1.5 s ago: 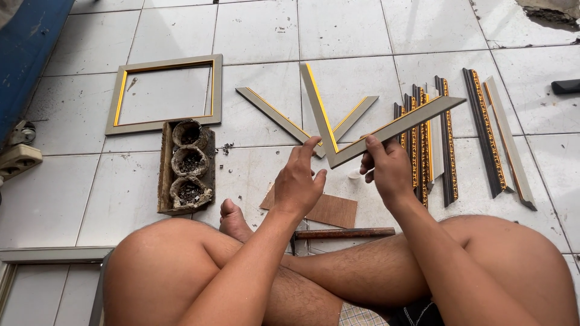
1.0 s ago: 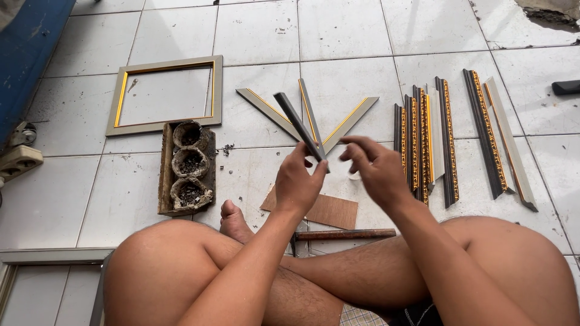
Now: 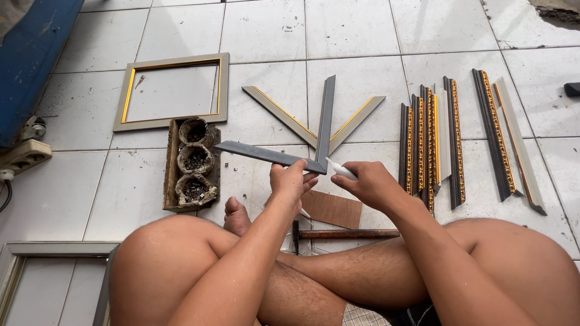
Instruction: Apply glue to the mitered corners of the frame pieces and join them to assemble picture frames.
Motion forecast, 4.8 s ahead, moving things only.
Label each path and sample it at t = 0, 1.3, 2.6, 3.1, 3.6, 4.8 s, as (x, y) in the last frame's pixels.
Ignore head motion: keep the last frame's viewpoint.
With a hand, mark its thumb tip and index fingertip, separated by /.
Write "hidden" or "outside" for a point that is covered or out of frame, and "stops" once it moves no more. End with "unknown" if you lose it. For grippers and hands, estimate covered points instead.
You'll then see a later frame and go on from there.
grey and gold L-shaped frame half: (292, 161) (290, 161) (288, 160) (288, 160) (293, 160) (337, 135)
small white glue bottle: (343, 170) (341, 173) (342, 177) (342, 177) (364, 153) hidden
left hand: (306, 163)/(290, 164) (306, 163)/(290, 162) (304, 163)/(290, 162) (302, 163)/(291, 162) (292, 156)/(288, 162) (310, 150)/(299, 148)
right hand: (334, 179)/(340, 177) (328, 177)/(337, 186) (331, 183)/(340, 190) (332, 183)/(339, 190) (358, 159)/(363, 151) (332, 160)/(332, 184)

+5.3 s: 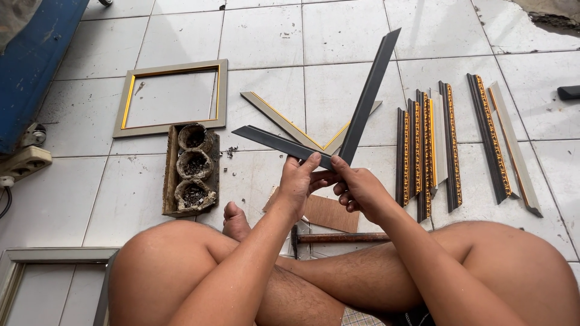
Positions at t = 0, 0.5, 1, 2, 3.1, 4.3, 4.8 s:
grey and gold L-shaped frame half: (353, 136) (325, 135) (364, 130) (292, 146) (297, 160) (297, 160) (327, 139)
left hand: (320, 155)/(317, 153) (301, 151)/(292, 150) (333, 147)/(325, 138) (304, 145)/(301, 145) (314, 158)/(295, 155) (314, 160)/(295, 155) (296, 152)/(308, 161)
right hand: (331, 155)/(327, 182) (354, 144)/(345, 176) (349, 149)/(347, 138) (328, 161)/(324, 173) (324, 163)/(325, 182) (324, 166)/(325, 182) (355, 148)/(343, 160)

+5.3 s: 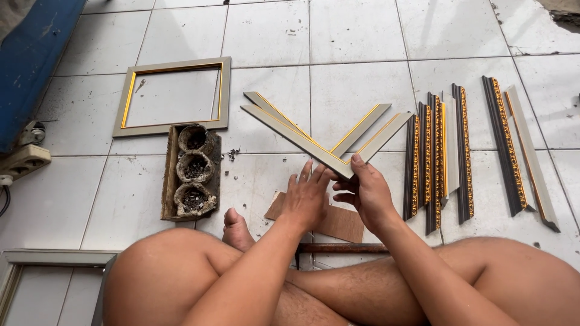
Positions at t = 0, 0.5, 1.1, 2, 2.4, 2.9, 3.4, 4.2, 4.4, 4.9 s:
grey and gold L-shaped frame half: (322, 155) (320, 151) (307, 145) (349, 120) (360, 92) (352, 88) stops
grey and gold L-shaped frame half: (295, 129) (291, 148) (268, 142) (268, 142) (259, 135) (263, 136) stops
left hand: (325, 195)/(332, 178) (325, 189)/(322, 171) (234, 122)/(289, 122) (328, 144)/(327, 135) (303, 170)/(321, 157) (320, 175)/(330, 163) (321, 174)/(331, 164) (336, 176)/(340, 163) stops
right hand: (354, 155)/(342, 169) (353, 152)/(342, 168) (351, 152)/(346, 164) (344, 155)/(339, 167) (375, 139)/(377, 133) (358, 147)/(359, 138) (351, 151)/(356, 144) (355, 156)/(359, 152) stops

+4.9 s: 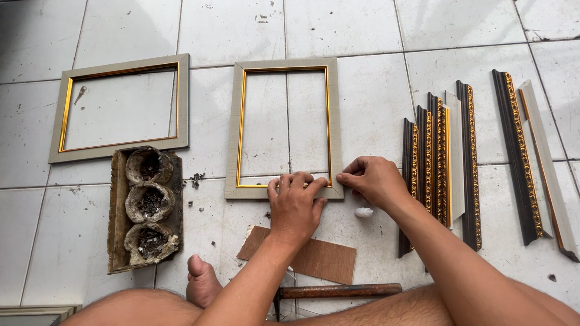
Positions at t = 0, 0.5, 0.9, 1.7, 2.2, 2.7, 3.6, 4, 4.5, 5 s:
grey and gold L-shaped frame half: (333, 94) (333, 95) (326, 95) (322, 98) stops
grey and gold L-shaped frame half: (232, 158) (232, 160) (230, 166) (224, 166) (224, 165) (221, 162) (225, 166) stops
left hand: (322, 201)/(324, 185) (321, 201)/(324, 186) (321, 200)/(328, 177) (311, 200)/(334, 184) (317, 197)/(317, 182) (317, 196)/(317, 183) (320, 199)/(318, 185) (320, 199)/(319, 185) (320, 198)/(321, 179) (320, 195)/(336, 181)
right hand: (340, 179)/(347, 177) (339, 180)/(346, 176) (340, 179)/(343, 177) (345, 184)/(347, 185) (339, 183)/(341, 194) (334, 181)/(341, 193) (333, 184)/(340, 195) (331, 185)/(342, 195) (332, 184)/(341, 195) (343, 191)/(341, 196)

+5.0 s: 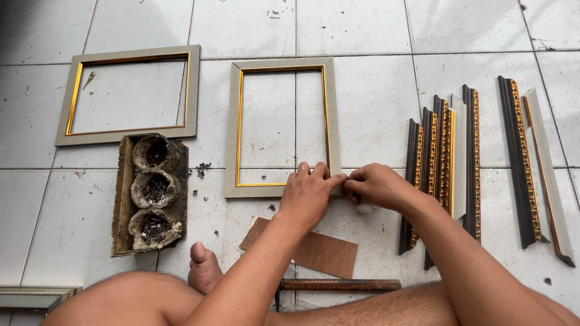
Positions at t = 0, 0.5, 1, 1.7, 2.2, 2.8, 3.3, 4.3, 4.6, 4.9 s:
small white glue bottle: (365, 208) (365, 208) (365, 208) (365, 208) (365, 208) (365, 187) (358, 196) stops
right hand: (348, 187)/(345, 192) (349, 189)/(347, 202) (352, 191)/(346, 199) (351, 190)/(344, 196) (383, 231)/(360, 194) (360, 196)/(362, 195) (352, 205)/(361, 208) (349, 202)/(361, 215) stops

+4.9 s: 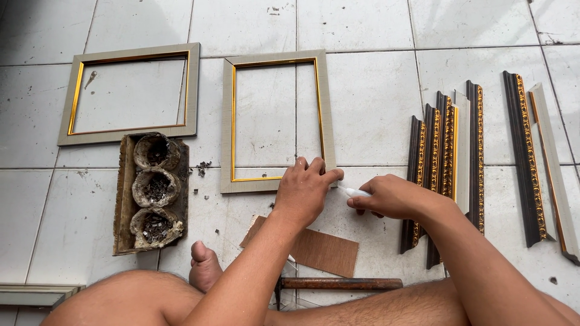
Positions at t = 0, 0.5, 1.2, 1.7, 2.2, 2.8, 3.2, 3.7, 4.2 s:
small white glue bottle: (356, 193) (357, 193) (372, 156) (371, 156) (371, 156) (371, 156) (371, 156) (383, 146) (382, 145)
left hand: (325, 185)/(338, 176) (325, 185)/(338, 176) (325, 184)/(337, 176) (325, 183)/(338, 176) (327, 180)/(337, 177) (328, 186)/(336, 179) (333, 187)/(332, 186) (335, 172)/(317, 173) (326, 187)/(307, 161)
right hand: (350, 199)/(362, 214) (351, 200)/(362, 213) (369, 164)/(366, 147) (362, 200)/(377, 202) (335, 185)/(350, 201) (395, 165)/(395, 186) (382, 167)/(397, 135) (376, 144)/(372, 136) (377, 146)/(373, 138)

